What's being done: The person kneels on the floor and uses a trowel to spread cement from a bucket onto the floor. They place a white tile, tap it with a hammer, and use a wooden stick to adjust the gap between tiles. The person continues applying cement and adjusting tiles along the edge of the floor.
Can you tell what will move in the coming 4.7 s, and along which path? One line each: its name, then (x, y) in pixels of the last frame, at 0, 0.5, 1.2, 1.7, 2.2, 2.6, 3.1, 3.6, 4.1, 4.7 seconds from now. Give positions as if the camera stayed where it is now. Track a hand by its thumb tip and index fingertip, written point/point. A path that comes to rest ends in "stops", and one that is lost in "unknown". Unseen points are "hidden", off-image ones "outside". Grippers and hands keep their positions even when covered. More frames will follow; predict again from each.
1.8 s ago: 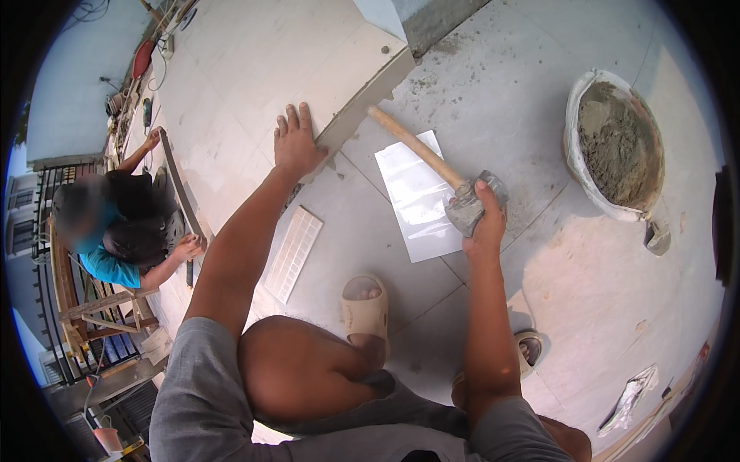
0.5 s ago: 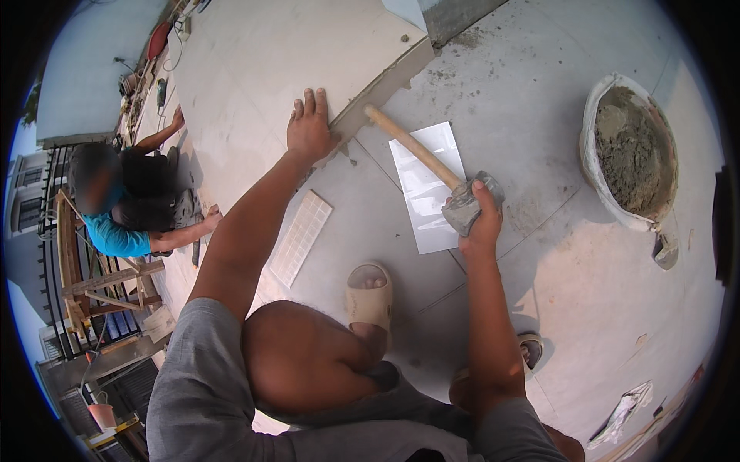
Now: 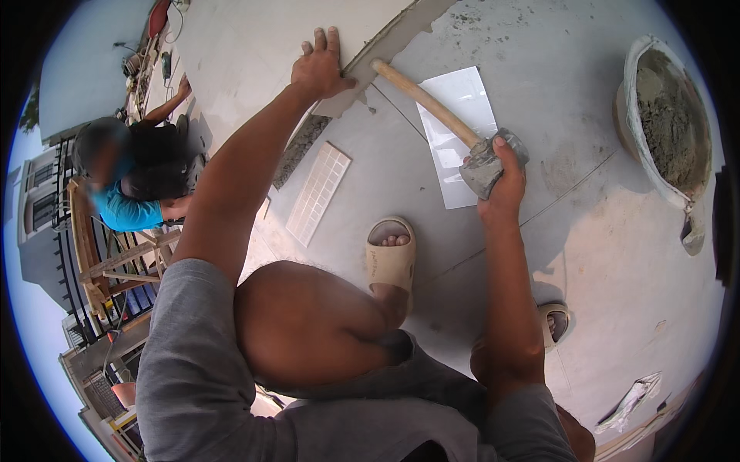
wooden-handled rubber mallet: (454, 126) (453, 126) (472, 115) (494, 104) (511, 99) (504, 97) (491, 100) (497, 101) (481, 98) (460, 119)
right hand: (502, 142)/(499, 140) (499, 140)/(496, 141) (510, 133)/(511, 132) (535, 122)/(533, 123) (543, 114)/(539, 114) (539, 114)/(537, 114) (527, 117)/(529, 116) (537, 119)/(534, 118) (522, 119)/(517, 118) (507, 140)/(505, 138)

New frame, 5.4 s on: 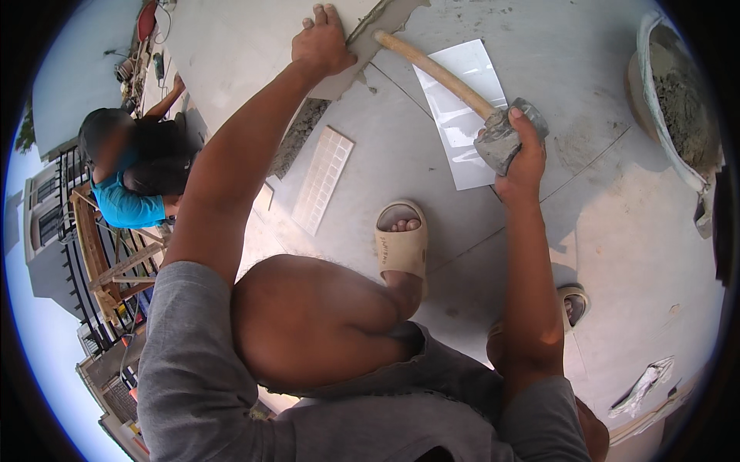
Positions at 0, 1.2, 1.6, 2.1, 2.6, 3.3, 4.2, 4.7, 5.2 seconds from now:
wooden-handled rubber mallet: (467, 97) (484, 85) (488, 80) (491, 86) (485, 80) (485, 75) (489, 92) (477, 86) (473, 86)
left hand: (352, 57)/(327, 4) (353, 55)/(324, 9) (350, 54)/(326, 9) (351, 55)/(325, 10) (353, 54)/(326, 8) (351, 58)/(324, 10) (329, 96)/(301, 61) (329, 94)/(300, 56) (328, 108)/(303, 81)
right hand: (517, 111)/(512, 111) (530, 105)/(530, 103) (537, 101)/(533, 100) (538, 102)/(531, 104) (535, 101)/(528, 101) (535, 91)/(531, 92) (544, 118)/(534, 116) (532, 107)/(523, 106) (528, 104)/(520, 103)

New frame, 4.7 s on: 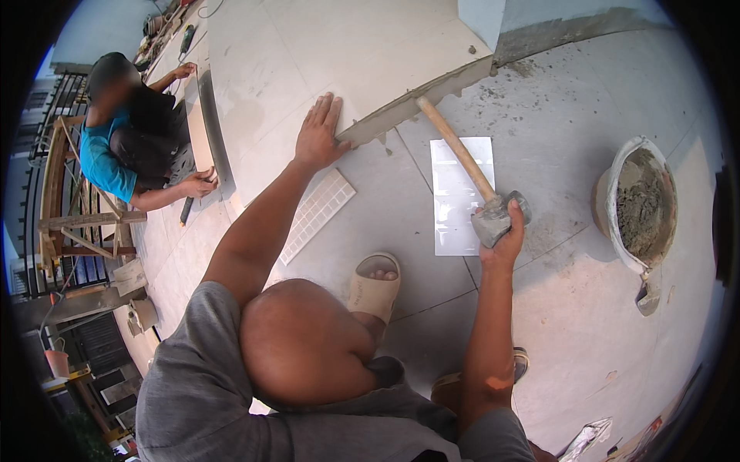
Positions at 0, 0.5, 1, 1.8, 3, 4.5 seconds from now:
wooden-handled rubber mallet: (476, 176) (473, 175) (471, 175) (473, 176) (516, 183) (496, 165)
left hand: (348, 141)/(338, 98) (344, 153)/(333, 121) (347, 145)/(345, 144) (343, 142)/(344, 143) (367, 128)/(349, 88) (393, 117)/(375, 69)
right hand: (515, 202)/(507, 199) (513, 199)/(506, 197) (511, 202)/(503, 198) (512, 200)/(504, 199) (550, 216)/(543, 214) (534, 191)/(528, 190)

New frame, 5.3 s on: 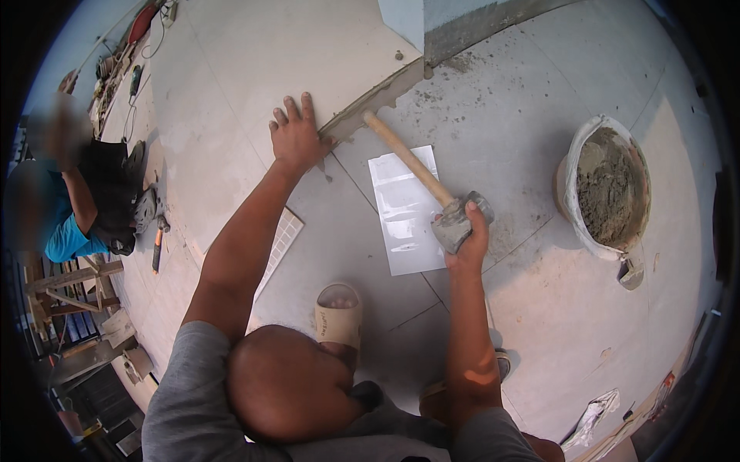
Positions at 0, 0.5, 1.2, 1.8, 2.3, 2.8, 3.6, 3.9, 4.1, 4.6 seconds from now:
wooden-handled rubber mallet: (431, 182) (478, 183) (508, 187) (497, 190) (497, 190) (497, 190) (492, 177) (494, 184) (485, 184) (578, 223)
glossy white rectangular tile: (408, 210) (408, 210) (408, 210) (410, 210) (402, 211) (357, 161) (368, 184) (376, 171) (382, 167) (377, 174)
left hand: (329, 140)/(305, 94) (304, 164)/(289, 104) (289, 174)/(265, 135) (287, 174)/(263, 135) (380, 231)/(367, 214) (371, 187)/(381, 185) (370, 169)/(371, 181) (382, 158)/(381, 168) (384, 182)/(378, 177) (390, 175)/(384, 177)
right hand: (474, 205)/(470, 201) (516, 210)/(507, 207) (540, 216)/(535, 230) (404, 233)/(453, 201) (408, 220)/(429, 205) (375, 181)/(384, 179) (465, 214)/(479, 198) (505, 210)/(511, 200) (495, 212)/(500, 203) (566, 233)/(546, 196)

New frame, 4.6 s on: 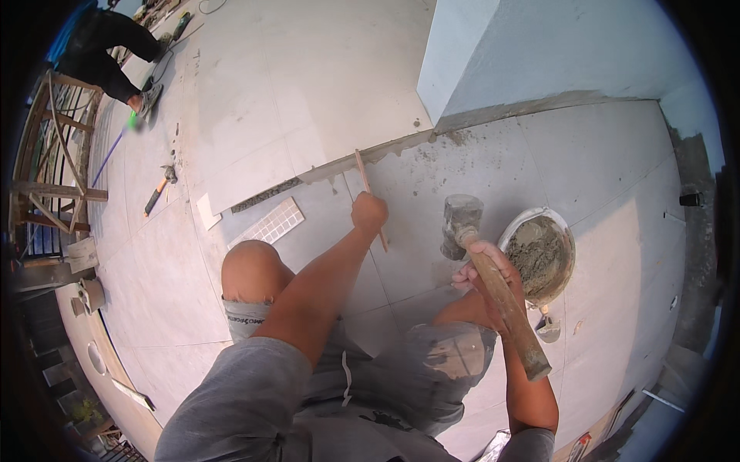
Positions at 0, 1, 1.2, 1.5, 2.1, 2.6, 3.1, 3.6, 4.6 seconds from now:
wooden-handled rubber mallet: (486, 268) (451, 281) (439, 268) (441, 264) (443, 264) (443, 272) (442, 268) (448, 284) (440, 266)
glossy white rectangular tile: (371, 201) (367, 217) (365, 216) (368, 215) stops
right hand: (474, 270)/(470, 248) (449, 305)/(437, 281) (437, 296)/(425, 276) (437, 280)/(433, 275) (444, 291)/(433, 271) (439, 281)/(434, 271) (448, 301)/(432, 274) (450, 307)/(435, 285) (429, 277)/(428, 271)

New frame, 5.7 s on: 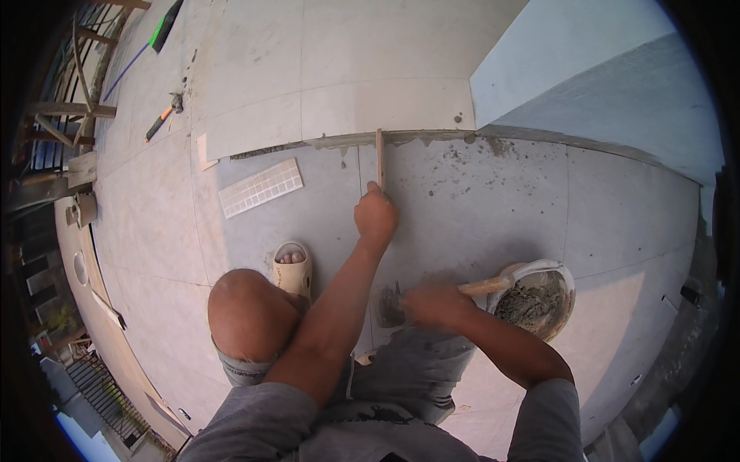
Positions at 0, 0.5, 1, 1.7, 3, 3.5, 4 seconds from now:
wooden-handled rubber mallet: (434, 297) (432, 288) (427, 293) (432, 286) (418, 245) (418, 216) (417, 227)
right hand: (422, 316)/(413, 300) (420, 295)/(418, 293) (413, 298)/(413, 298) (418, 290)/(417, 288) (423, 272)/(425, 271) (422, 245)/(423, 243) (422, 250)/(423, 249)

